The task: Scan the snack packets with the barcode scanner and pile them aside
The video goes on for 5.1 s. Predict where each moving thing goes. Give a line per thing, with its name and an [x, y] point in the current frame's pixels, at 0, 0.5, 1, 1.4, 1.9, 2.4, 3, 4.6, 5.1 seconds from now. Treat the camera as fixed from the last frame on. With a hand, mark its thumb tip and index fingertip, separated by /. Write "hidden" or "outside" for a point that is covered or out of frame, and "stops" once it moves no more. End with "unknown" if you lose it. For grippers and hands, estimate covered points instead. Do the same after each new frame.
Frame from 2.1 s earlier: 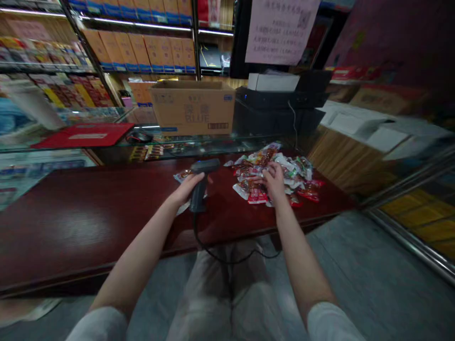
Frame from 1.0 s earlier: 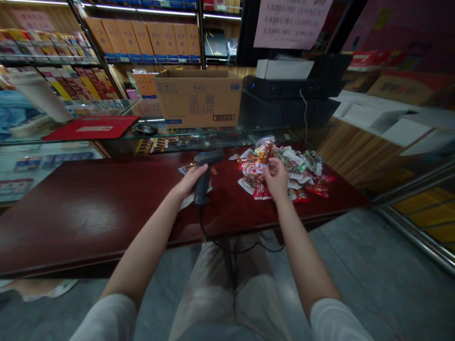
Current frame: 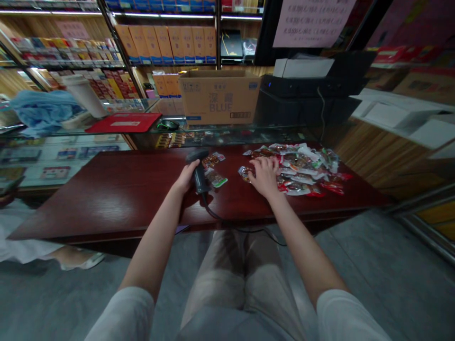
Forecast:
black barcode scanner: [200, 171] [199, 171] [203, 173] [207, 172] [214, 172] [213, 176] [216, 177] [219, 180] [207, 173]
green-edged snack packet: [215, 178] [217, 175] [255, 161] [254, 162] [258, 162] [255, 163] [255, 162] [268, 156] [277, 155]
left hand: [200, 160]/[203, 167] [200, 160]/[202, 167] [204, 161]/[209, 168] [209, 160]/[214, 166] [217, 159]/[221, 165] [212, 163]/[219, 171] [217, 166]/[224, 176] [221, 170]/[226, 179] [204, 158]/[213, 168]
right hand: [249, 171]/[249, 163] [221, 180]/[224, 174] [255, 169]/[261, 166] [255, 170]/[261, 167] [258, 170]/[264, 165] [257, 171]/[262, 165] [259, 171]/[264, 166] [265, 164]/[270, 157] [281, 161]/[280, 152]

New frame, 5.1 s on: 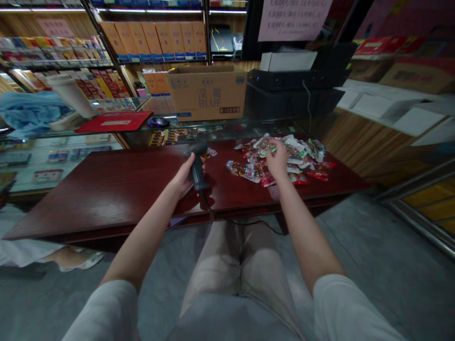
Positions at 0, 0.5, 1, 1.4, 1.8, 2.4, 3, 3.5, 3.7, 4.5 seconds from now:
black barcode scanner: [198, 167] [182, 171] [180, 174] [185, 174] [210, 170] [227, 174] [229, 170] [219, 168] [222, 162] [259, 158]
green-edged snack packet: [267, 147] [256, 151] [253, 159] stops
clear snack packet with pink label: [207, 154] [207, 154] [197, 157] [224, 150] [263, 156] [276, 154] [273, 153] [266, 145] [259, 149] hidden
left hand: [194, 152]/[204, 161] [178, 157]/[188, 168] [172, 160]/[185, 169] [178, 160]/[191, 170] [207, 153]/[217, 167] [231, 160]/[234, 174] [230, 157]/[235, 172] [219, 155]/[225, 167] [221, 152]/[225, 160] [243, 162]/[240, 157]
right hand: [269, 152]/[267, 143] [249, 154]/[250, 147] [204, 157]/[214, 150] [227, 151]/[232, 141] [260, 153]/[267, 146] [272, 153]/[278, 148] [272, 153]/[280, 146] [259, 153]/[261, 145] [257, 153]/[258, 145] [258, 167]/[259, 160]

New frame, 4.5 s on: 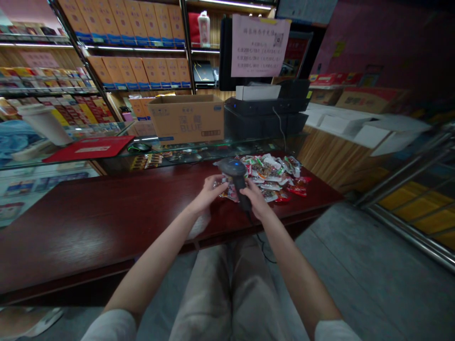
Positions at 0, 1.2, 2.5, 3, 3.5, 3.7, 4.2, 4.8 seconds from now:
black barcode scanner: [238, 180] [245, 170] [242, 174] [244, 172] [249, 172] [249, 171] [257, 167] [269, 186]
clear brown snack packet: [227, 188] [198, 171] [191, 171] [191, 172] [157, 186] [151, 184] [138, 186] [138, 186]
left hand: [224, 184]/[221, 179] [198, 169]/[199, 163] [197, 170]/[191, 167] [194, 170]/[190, 167] [177, 181]/[170, 172] [181, 183]/[170, 178] [192, 176]/[187, 169] [231, 179]/[229, 172]
right hand: [237, 189]/[238, 181] [243, 167]/[239, 168] [237, 178]/[237, 177] [239, 175]/[241, 175] [242, 172]/[246, 174] [243, 172]/[246, 173] [253, 165]/[254, 168] [263, 186]/[262, 185]

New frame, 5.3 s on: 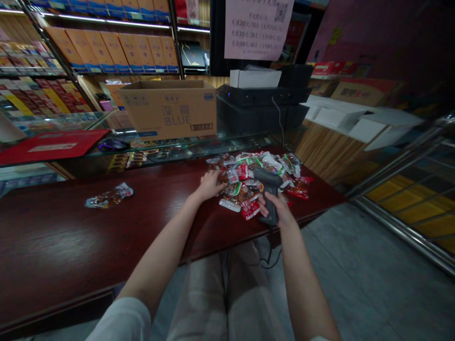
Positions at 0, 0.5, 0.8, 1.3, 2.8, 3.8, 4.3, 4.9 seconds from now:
black barcode scanner: [269, 193] [270, 194] [270, 196] [269, 197] [254, 193] stops
green-edged snack packet: [231, 189] [231, 189] [231, 189] [231, 189] [231, 189] [231, 189] [231, 189] [217, 177]
clear snack packet with pink label: [225, 176] [222, 168] [217, 169] [219, 168] [213, 172] [182, 187] [148, 204] [148, 204]
left hand: [226, 185]/[223, 173] [224, 170]/[221, 168] [206, 158]/[226, 164] [212, 160]/[223, 161] [207, 159]/[209, 154] [185, 176]/[178, 175] [196, 184]/[197, 174] [216, 182]/[208, 167]
right hand: [264, 193]/[261, 190] [264, 194]/[260, 189] [264, 195]/[259, 190] [263, 196]/[258, 192] [248, 193]/[248, 193] [250, 190]/[246, 187] stops

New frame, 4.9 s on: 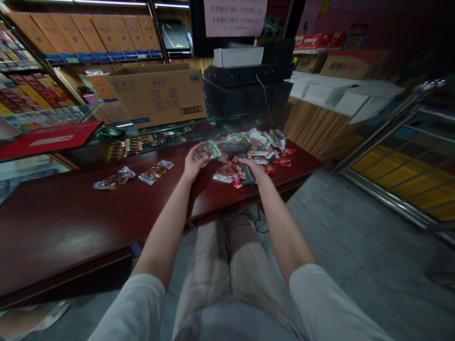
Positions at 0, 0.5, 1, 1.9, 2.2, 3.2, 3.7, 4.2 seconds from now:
black barcode scanner: [243, 163] [242, 163] [243, 163] [254, 148] [251, 151] [231, 152] [232, 157] [228, 161]
green-edged snack packet: [208, 151] [201, 150] [200, 150] [166, 162] [158, 160] stops
red snack packet: [223, 149] [223, 149] [223, 149] [223, 149] [230, 147] [189, 143] [183, 150] [184, 152]
left hand: [208, 158]/[200, 146] [203, 152]/[196, 148] [201, 153]/[194, 148] [192, 156]/[190, 149] [223, 158]/[223, 144] [198, 153]/[192, 145] [181, 144]/[194, 146] [184, 147]/[191, 144]
right hand: [237, 159]/[234, 160] [237, 163]/[235, 163] [238, 162]/[237, 162] [253, 142]/[246, 144] [249, 146]/[245, 150] [229, 148]/[225, 150] [228, 155]/[223, 156] [224, 159]/[218, 160]

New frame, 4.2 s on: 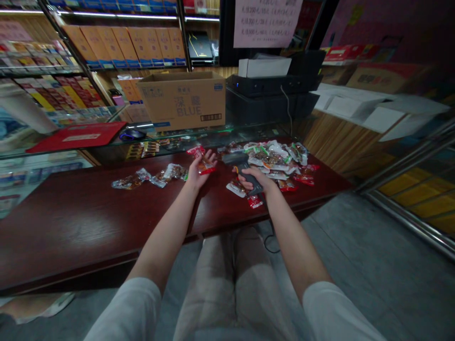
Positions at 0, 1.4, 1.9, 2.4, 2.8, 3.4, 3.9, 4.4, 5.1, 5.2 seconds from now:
black barcode scanner: [246, 173] [260, 163] [259, 162] [257, 162] [250, 168] [249, 170] [249, 169] [252, 167] [261, 162] [260, 162]
red snack packet: [203, 161] [178, 175] [168, 178] stops
clear dark brown snack packet: [225, 154] [225, 154] [225, 154] [219, 153] [212, 153] [211, 155] [212, 155] [162, 166] [154, 179] [154, 179]
left hand: [202, 154]/[208, 151] [187, 171]/[188, 169] [219, 158]/[213, 157] unknown
right hand: [242, 171]/[235, 171] [257, 159]/[256, 162] [256, 159]/[253, 161] [255, 161]/[251, 162] [247, 167]/[245, 168] [245, 168]/[241, 168] [245, 168]/[246, 171] [247, 165]/[249, 168] [258, 157]/[260, 163] [257, 157]/[259, 163]

